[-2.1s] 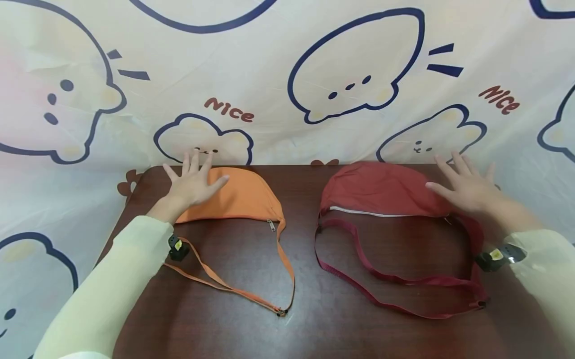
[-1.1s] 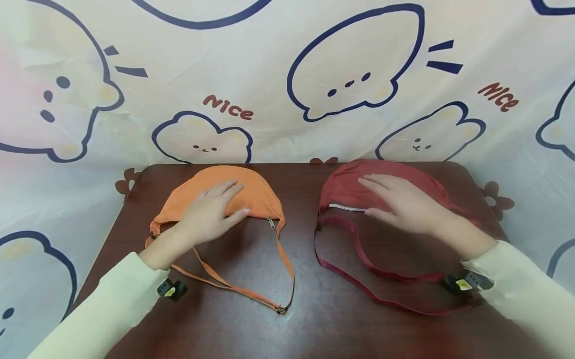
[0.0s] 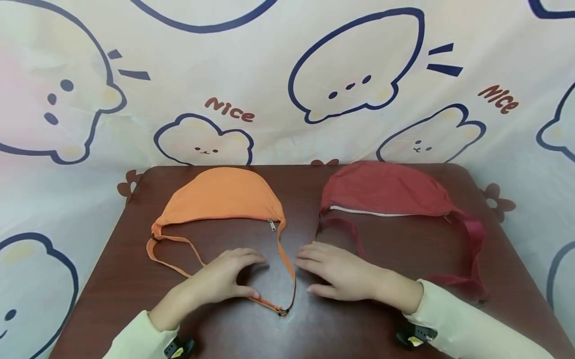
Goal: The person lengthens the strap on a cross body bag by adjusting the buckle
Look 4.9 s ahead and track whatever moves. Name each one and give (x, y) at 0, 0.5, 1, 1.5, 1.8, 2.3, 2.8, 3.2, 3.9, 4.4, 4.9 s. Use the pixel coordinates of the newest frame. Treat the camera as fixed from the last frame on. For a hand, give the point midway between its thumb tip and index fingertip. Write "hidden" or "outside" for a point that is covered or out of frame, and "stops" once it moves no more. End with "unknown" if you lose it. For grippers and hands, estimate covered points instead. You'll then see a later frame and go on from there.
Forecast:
left hand: (259, 277) (255, 291) (258, 295) (254, 275) (250, 263) (255, 261) (254, 261) (252, 260) (256, 253) (255, 245) (252, 243)
right hand: (295, 276) (286, 299) (285, 300) (280, 280) (272, 270) (267, 268) (265, 269) (266, 264) (266, 254) (268, 244) (270, 242)

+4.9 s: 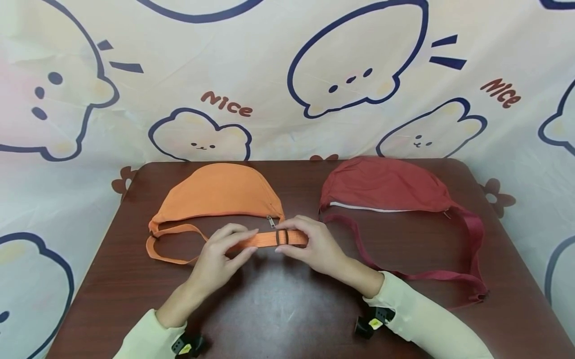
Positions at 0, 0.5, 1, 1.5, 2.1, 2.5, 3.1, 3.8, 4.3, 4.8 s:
left hand: (251, 241) (256, 239) (261, 239) (265, 240) (253, 240) (255, 239) stops

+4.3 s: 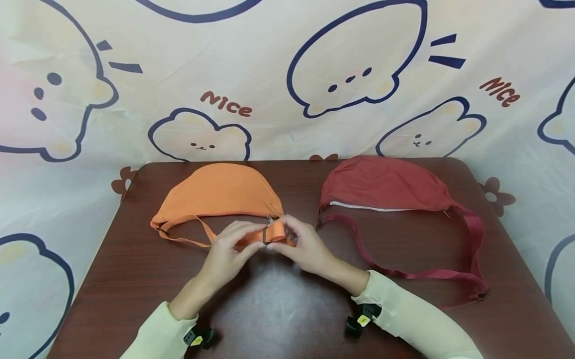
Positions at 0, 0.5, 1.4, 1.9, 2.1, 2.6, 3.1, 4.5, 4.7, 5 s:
left hand: (258, 237) (258, 236) (247, 239) (248, 237) (249, 237) (249, 237) (248, 237) (246, 240) (244, 240) (238, 240)

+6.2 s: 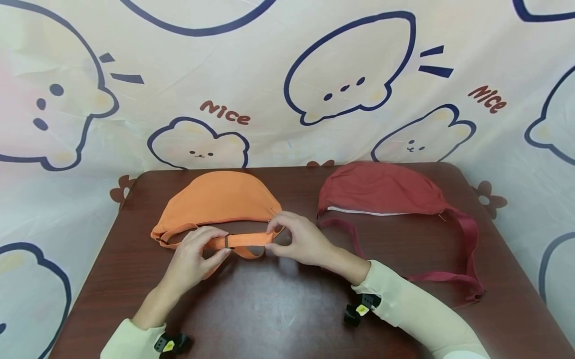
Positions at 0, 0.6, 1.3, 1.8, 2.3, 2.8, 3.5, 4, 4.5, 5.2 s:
right hand: (262, 241) (254, 226) (233, 242) (236, 242) (237, 235) (237, 241) (233, 256) (240, 236) (241, 232) (245, 233)

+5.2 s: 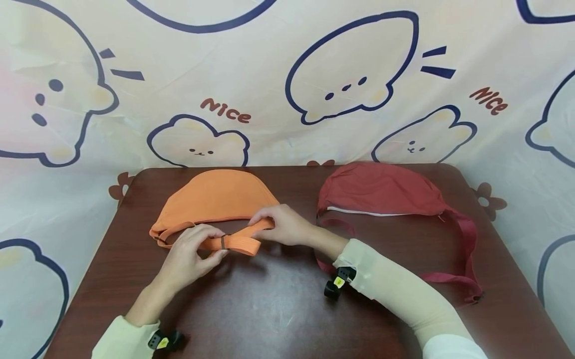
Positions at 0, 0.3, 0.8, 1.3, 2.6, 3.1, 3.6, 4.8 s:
left hand: (218, 245) (214, 244) (200, 243) (189, 244) (176, 247) (186, 242) (201, 239) (218, 237)
right hand: (244, 232) (249, 229) (263, 218) (281, 208) (286, 208) (276, 228) (266, 255) (243, 241)

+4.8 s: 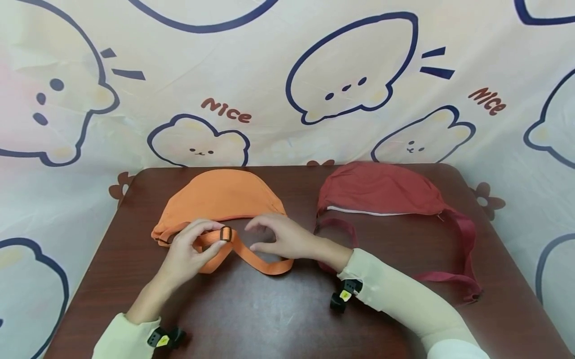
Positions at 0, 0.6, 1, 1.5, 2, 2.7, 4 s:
left hand: (218, 236) (219, 234) (218, 234) (216, 234) (205, 234) (203, 232) (197, 236)
right hand: (243, 240) (223, 232) (223, 232) (220, 231) (223, 229) (222, 228) (215, 230)

